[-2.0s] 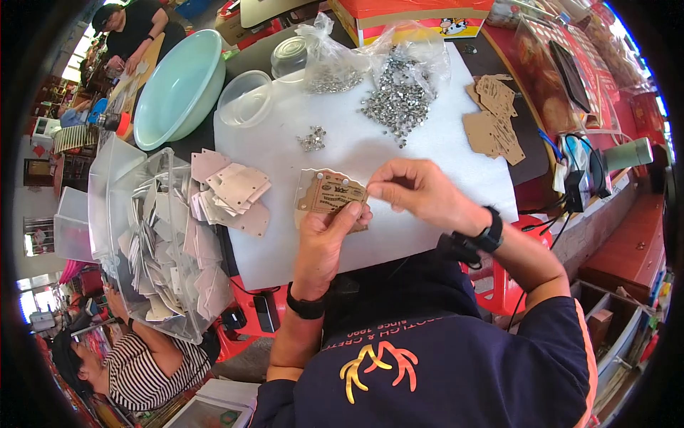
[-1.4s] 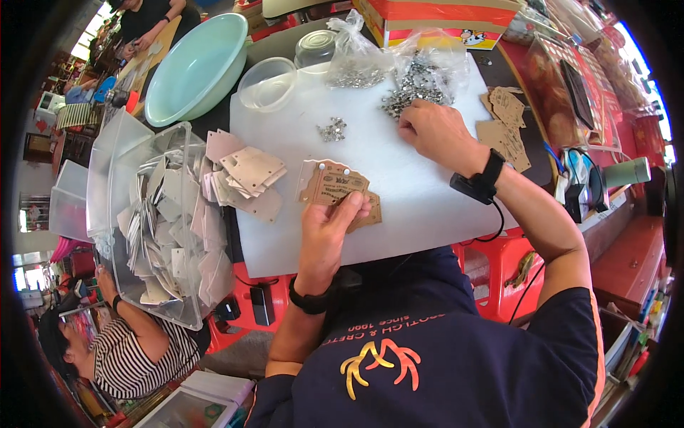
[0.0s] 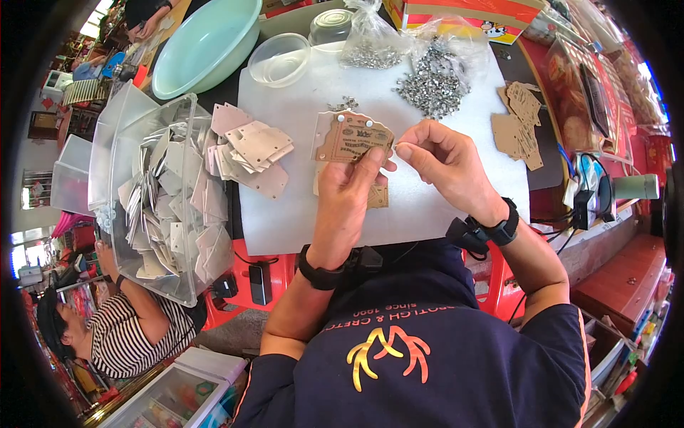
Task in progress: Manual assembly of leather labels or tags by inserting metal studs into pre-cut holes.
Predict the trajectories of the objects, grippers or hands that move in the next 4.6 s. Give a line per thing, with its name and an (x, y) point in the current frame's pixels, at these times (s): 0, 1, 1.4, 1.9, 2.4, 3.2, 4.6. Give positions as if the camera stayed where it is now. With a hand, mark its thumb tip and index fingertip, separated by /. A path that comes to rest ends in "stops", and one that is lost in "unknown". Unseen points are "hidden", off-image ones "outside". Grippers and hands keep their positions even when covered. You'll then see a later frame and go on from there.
studded brown printed tag with grey backing: (354, 139) (356, 141) (356, 142) (354, 143) (354, 145) (348, 150) (374, 151)
left hand: (378, 149)/(383, 141) (381, 151)/(385, 139) (379, 150)/(384, 140) (379, 152)/(383, 139) (377, 152)/(378, 138) (372, 158)/(376, 146) (399, 157)/(404, 150)
right hand: (402, 151)/(400, 151) (397, 152)/(399, 151) (397, 153)/(398, 153) (398, 153)/(398, 152) (393, 154)/(395, 153) (391, 157)/(392, 157) (424, 149)/(415, 153)

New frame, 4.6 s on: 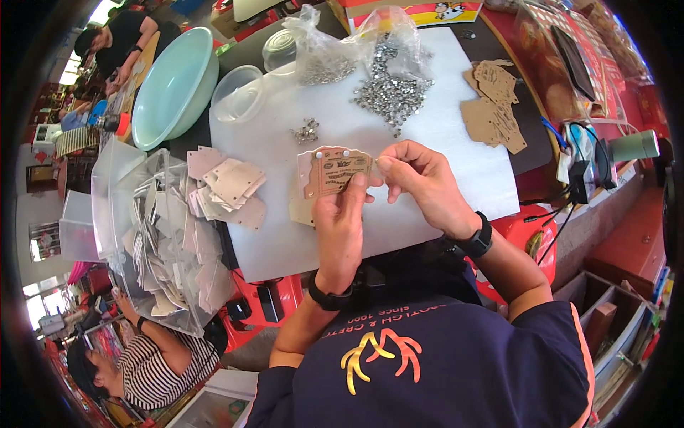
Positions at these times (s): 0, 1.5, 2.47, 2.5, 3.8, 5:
studded brown printed tag with grey backing: (336, 172) (431, 144) (525, 135) (525, 135) (523, 133) (504, 128)
left hand: (361, 175)/(367, 165) (393, 193)/(385, 173) (356, 194)/(357, 179) (356, 194)/(357, 179) (301, 211)/(305, 203) (301, 213)/(306, 209)
right hand: (385, 161)/(379, 165) (469, 147)/(458, 153) (539, 153)/(541, 157) (539, 153)/(541, 156) (533, 148)/(540, 147) (506, 91)/(503, 83)

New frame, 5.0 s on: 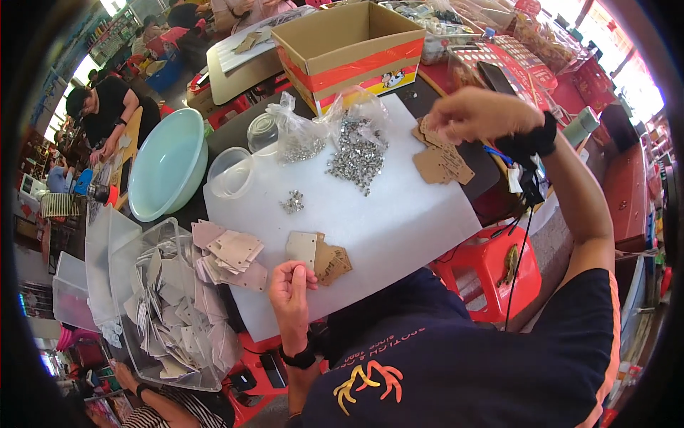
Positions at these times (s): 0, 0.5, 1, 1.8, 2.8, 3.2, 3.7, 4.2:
grey backing piece with holes: (301, 249) (301, 249) (301, 247) (303, 248) (291, 245) (290, 252) (285, 258) (296, 254)
left hand: (299, 268)/(302, 265) (298, 264)/(303, 260) (297, 265)/(300, 261) (318, 263)/(296, 243) (272, 259)/(300, 243) (289, 260)/(295, 245) (284, 258)/(286, 234) (305, 251)/(309, 228)
right hand: (443, 135)/(441, 129) (363, 238)/(364, 229) (310, 242)/(316, 226) (320, 228)/(323, 227) (315, 218)/(310, 223) (318, 235)/(320, 242) (316, 246)/(318, 252) (311, 181)/(317, 184)

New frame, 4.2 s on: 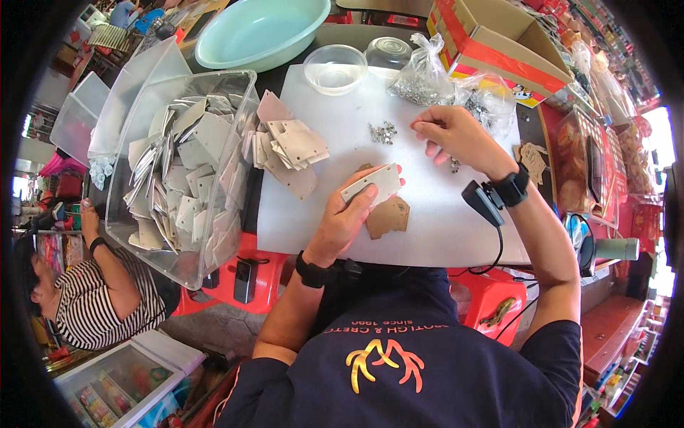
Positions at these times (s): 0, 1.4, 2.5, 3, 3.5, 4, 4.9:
left hand: (376, 188)/(390, 168) (378, 197)/(390, 179) (371, 188)/(387, 170) (367, 186)/(383, 166) (364, 178)/(382, 157) (366, 176)/(383, 155) (358, 175)/(368, 152)
right hand: (418, 127)/(417, 133) (390, 147)/(394, 144) (412, 154)/(415, 151) (407, 153)/(411, 149) (409, 145)/(408, 145) (405, 144)/(407, 139) (410, 147)/(409, 147)

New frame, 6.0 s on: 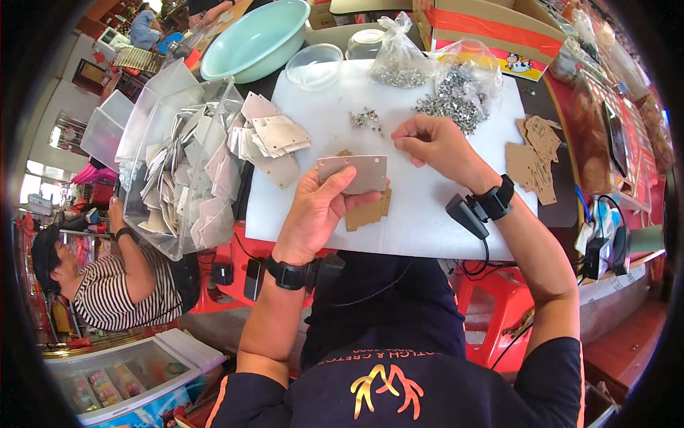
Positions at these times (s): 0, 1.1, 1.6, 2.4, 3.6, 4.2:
grey backing piece with holes: (354, 174) (302, 211) (347, 182) (366, 202) (374, 165) (389, 182)
brown printed leather label: (368, 209) (370, 209) (363, 198) (375, 204) (374, 164) (399, 184)
left hand: (346, 165)/(365, 158) (284, 206)/(299, 178) (329, 187)/(354, 155) (327, 182)/(379, 161) (362, 181)/(381, 175) (370, 199)/(393, 189)
right hand: (401, 143)/(398, 143) (383, 192)/(387, 188) (369, 226)/(371, 216) (401, 178)/(403, 163) (395, 168)/(398, 175) (432, 148)/(413, 148)

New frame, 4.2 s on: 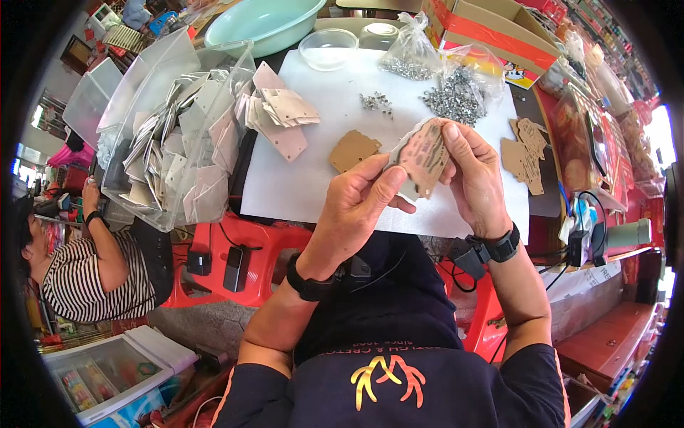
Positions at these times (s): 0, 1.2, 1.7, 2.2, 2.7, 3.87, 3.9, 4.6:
grey backing piece with holes: (411, 156) (406, 159) (404, 155) (412, 158) (417, 158) (444, 130) stops
brown printed leather label: (423, 157) (411, 159) (412, 155) (422, 159) (430, 159) (463, 132) stops
left hand: (399, 168)/(415, 163) (398, 174)/(409, 151) (397, 164)/(408, 143) (409, 151)/(418, 145) (413, 146)/(422, 136) (451, 119)/(454, 107) (450, 117)/(453, 105) (409, 99)/(432, 112)
right hand: (452, 129)/(431, 129) (432, 141)/(442, 129) (431, 139)/(443, 130) (458, 135)/(425, 153) (472, 140)/(430, 141) (514, 120)/(467, 133) (514, 120)/(467, 133) (511, 118)/(465, 118)

